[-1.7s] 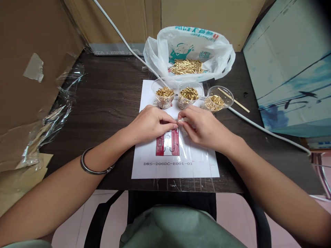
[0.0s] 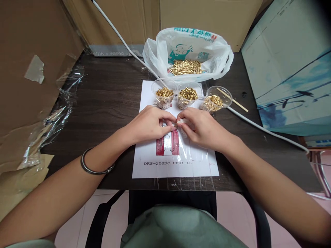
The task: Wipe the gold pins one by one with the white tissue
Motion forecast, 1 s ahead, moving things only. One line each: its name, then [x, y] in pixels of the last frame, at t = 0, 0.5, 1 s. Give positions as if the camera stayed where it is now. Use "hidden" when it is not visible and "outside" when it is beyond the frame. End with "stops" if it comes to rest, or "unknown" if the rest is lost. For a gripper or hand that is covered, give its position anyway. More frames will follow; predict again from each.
small white tissue: [181, 121] [184, 121] [188, 124]

